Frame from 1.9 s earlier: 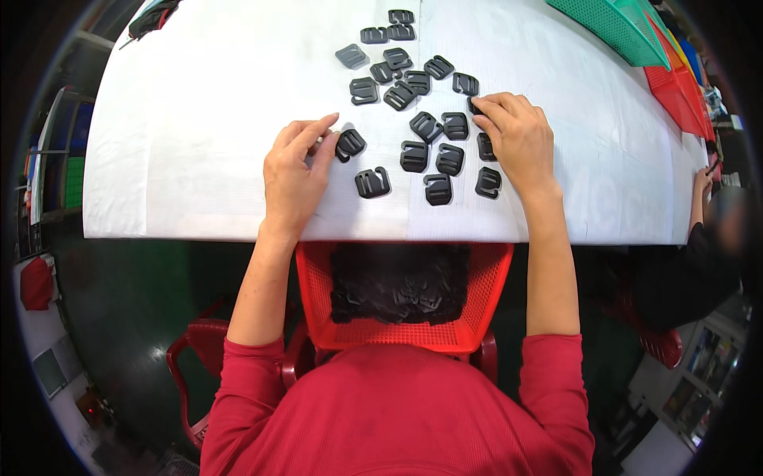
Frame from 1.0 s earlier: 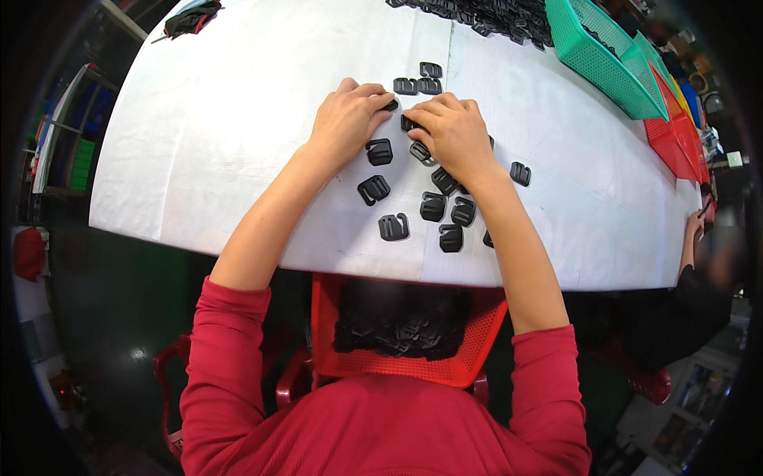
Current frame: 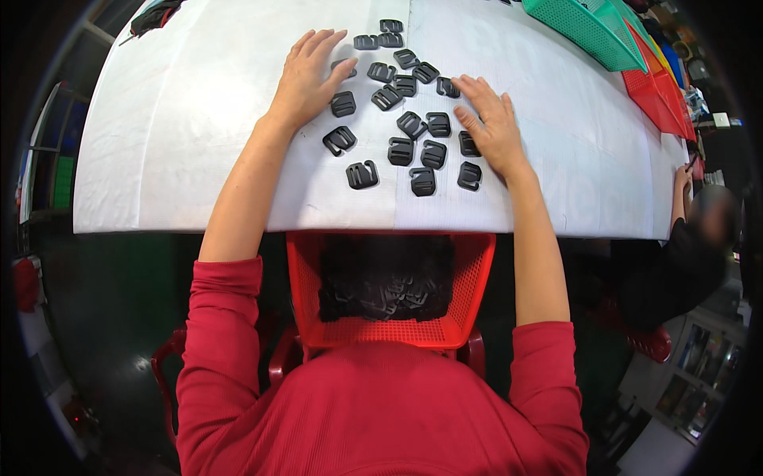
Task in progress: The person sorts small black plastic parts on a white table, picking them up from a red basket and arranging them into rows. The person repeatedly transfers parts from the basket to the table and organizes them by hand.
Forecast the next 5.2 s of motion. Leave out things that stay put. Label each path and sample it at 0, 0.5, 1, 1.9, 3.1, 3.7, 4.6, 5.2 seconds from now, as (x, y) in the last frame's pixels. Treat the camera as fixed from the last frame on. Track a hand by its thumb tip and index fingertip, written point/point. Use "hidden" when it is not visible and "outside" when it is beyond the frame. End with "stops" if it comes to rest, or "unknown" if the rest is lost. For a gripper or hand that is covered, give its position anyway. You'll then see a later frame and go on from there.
bunch of black buckles: (433, 154) (415, 162) hidden hidden hidden hidden hidden hidden
bunch of black buckles: (402, 81) (402, 81) (402, 81) (365, 131) hidden hidden hidden hidden
heap of black buckles: hidden hidden hidden hidden outside outside (419, 92) (431, 89)
left hand: (351, 64)/(343, 33) (351, 61)/(346, 35) (347, 59)/(345, 39) (351, 120)/(356, 94) outside outside (390, 98)/(408, 83) (371, 201)/(387, 191)
right hand: (451, 111)/(454, 83) (393, 180)/(394, 151) (435, 219)/(433, 197) (369, 121)/(366, 102) (469, 12)/(498, 4) (469, 4)/(500, 3) (433, 103)/(432, 80) (437, 174)/(445, 155)

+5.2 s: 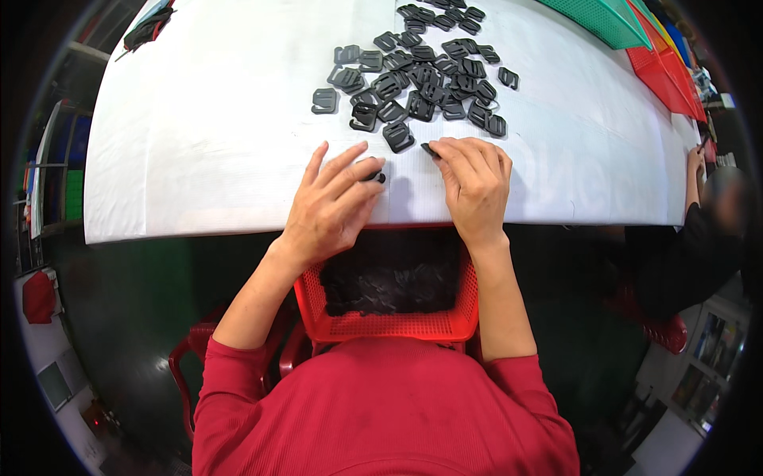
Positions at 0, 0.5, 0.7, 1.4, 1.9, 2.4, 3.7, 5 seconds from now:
black plastic buckle: (430, 150) (416, 173) (416, 173) (416, 173) (416, 173) (416, 173) (416, 173) hidden
left hand: (365, 197)/(380, 185) (374, 150)/(395, 136) (381, 152)/(394, 133) (199, 112)/(198, 100) (369, 137)/(375, 116) (330, 108)/(333, 90) (330, 91)/(337, 73) (388, 149)/(405, 122)
right hand: (432, 165)/(439, 144) (497, 111)/(496, 106) (493, 106)/(497, 107) (401, 135)/(401, 122) (401, 132)/(395, 113) (399, 129)/(392, 113) (416, 103)/(407, 98) (430, 149)/(426, 134)

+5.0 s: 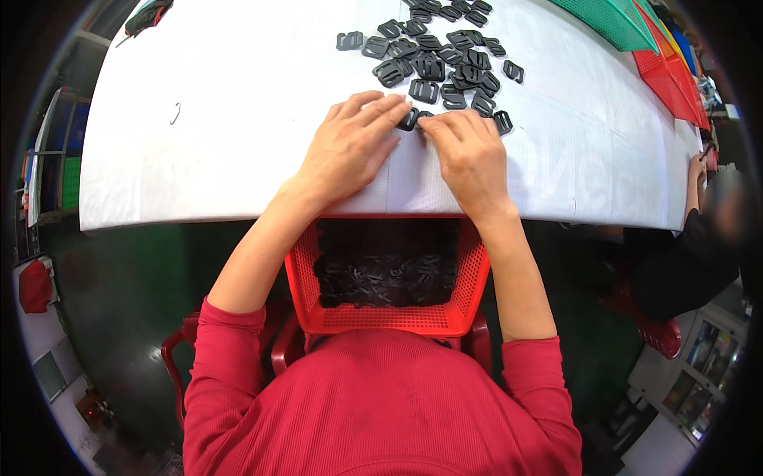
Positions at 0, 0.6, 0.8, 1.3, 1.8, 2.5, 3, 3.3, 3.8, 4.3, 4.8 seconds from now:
black plastic buckle: (408, 119) (391, 162) (391, 162) (391, 162) (391, 162) (391, 162) (391, 162) (391, 162) (391, 162) (390, 167) hidden
black plastic buckle: (427, 119) (439, 176) (439, 176) (439, 176) (439, 176) (439, 176) (439, 176) (439, 176) (439, 176) (439, 176) hidden
black plastic buckle: (423, 90) (408, 121) (395, 129) (395, 129) hidden hidden hidden hidden hidden hidden hidden
black plastic buckle: (453, 98) (439, 132) (435, 119) (435, 119) hidden hidden hidden hidden hidden hidden hidden
bunch of black buckles: hidden hidden hidden hidden hidden hidden hidden (462, 127) (462, 127) (431, 131) hidden
left hand: (389, 137)/(407, 110) (404, 136)/(403, 124) (406, 94)/(417, 63) (359, 134)/(372, 107) (414, 115)/(424, 88) (444, 116)/(451, 99) (490, 117)/(489, 107) (467, 83)/(468, 67) (416, 41)/(416, 34) (420, 166)/(415, 68) (380, 299)/(399, 203)
right hand: (432, 138)/(428, 123) (447, 146)/(449, 131) (433, 86)/(438, 61) (430, 130)/(428, 112) (456, 106)/(449, 91) (477, 146)/(482, 128) (513, 101)/(504, 83) (511, 86)/(503, 71) (520, 84)/(534, 70) (440, 120)/(466, 77) (414, 238)/(412, 198)

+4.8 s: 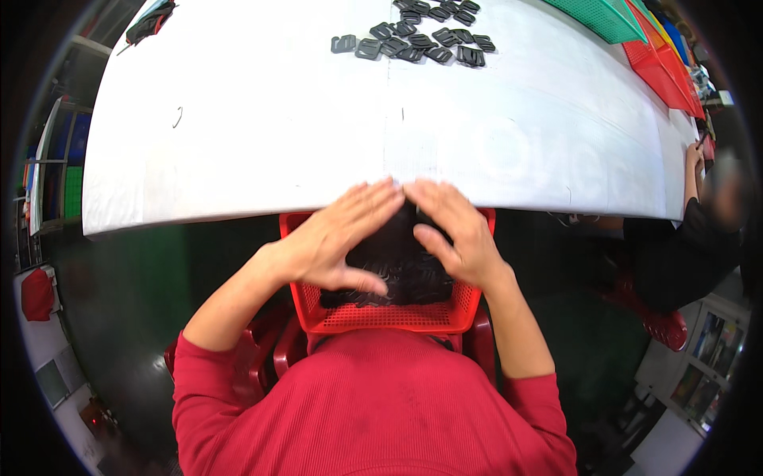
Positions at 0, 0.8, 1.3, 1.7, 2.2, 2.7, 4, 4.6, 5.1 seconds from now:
black plastic buckle: hidden (453, 101) (455, 112) (447, 149) stops
black plastic buckle: hidden hidden (393, 152) (383, 145) (428, 118) (428, 118) hidden hidden hidden
left hand: (382, 293)/(400, 196) (431, 132)/(453, 92) (364, 139)/(378, 113) (362, 146)/(375, 125) (399, 120)/(410, 99) (396, 87)/(399, 71) (430, 57)/(431, 45) (419, 39)/(415, 31) (419, 93)/(422, 65)
right hand: (415, 232)/(412, 192) (449, 126)/(463, 92) (457, 122)/(460, 103) (397, 160)/(395, 144) (438, 92)/(426, 82) (428, 104)/(417, 91) (476, 70)/(470, 56) (490, 54)/(491, 45) (430, 91)/(427, 74)

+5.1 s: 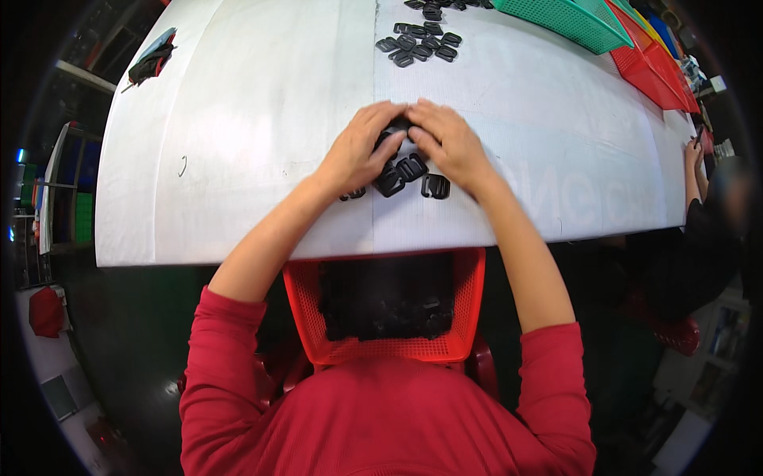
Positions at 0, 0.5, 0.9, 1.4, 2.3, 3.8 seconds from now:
heap of black buckles: hidden hidden outside outside (413, 72) (447, 111)
left hand: (400, 138)/(400, 109) (350, 230)/(364, 213) (362, 44)/(346, 23) outside (397, 75)/(399, 57) (378, 185)/(379, 162)
right hand: (411, 134)/(408, 115) (417, 250)/(405, 228) (454, 14)/(470, 2) outside (412, 56)/(412, 46) (408, 207)/(406, 189)

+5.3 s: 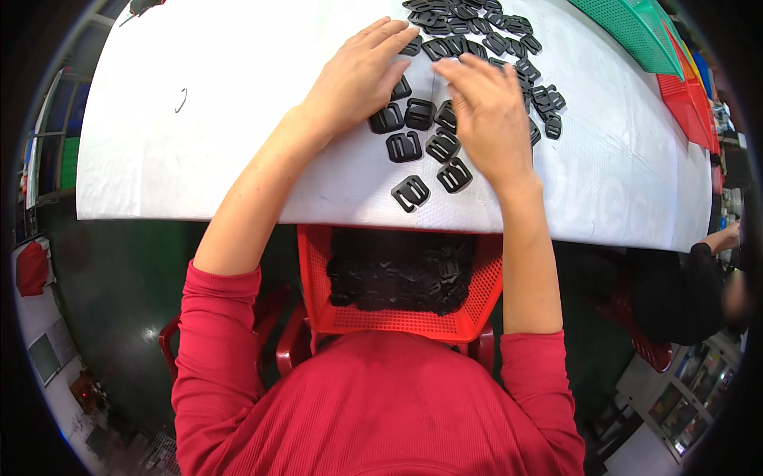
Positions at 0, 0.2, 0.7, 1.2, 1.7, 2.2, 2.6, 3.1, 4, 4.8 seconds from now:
bunch of black buckles: (423, 140) (423, 140) (424, 138) (449, 214) hidden hidden hidden hidden hidden hidden
black plastic buckle: hidden hidden hidden hidden (497, 157) (465, 173) stops
black plastic buckle: hidden hidden hidden hidden hidden (519, 159) (480, 149) (451, 161) stops
black plastic buckle: hidden hidden hidden hidden hidden hidden (483, 112) (461, 117) (478, 149) (478, 149)
black plastic buckle: hidden hidden hidden hidden hidden hidden hidden (507, 156) (495, 188) (495, 188)
left hand: (404, 59)/(418, 32) (407, 63)/(419, 42) (415, 81)/(431, 52) (452, 250)/(476, 223) (472, 158)/(496, 141) (469, 130)/(483, 111) (460, 118)/(467, 99) (459, 111)/(465, 98) (485, 116)/(491, 101) (438, 69)/(440, 62)
right hand: (452, 88)/(438, 67) (455, 78)/(432, 53) (467, 151)/(466, 123) (535, 162)/(538, 144) (494, 174)/(505, 138) (500, 143)/(512, 125) (486, 153)/(489, 142) (502, 173)/(510, 157) (533, 159)/(537, 146) (511, 115)/(515, 101)

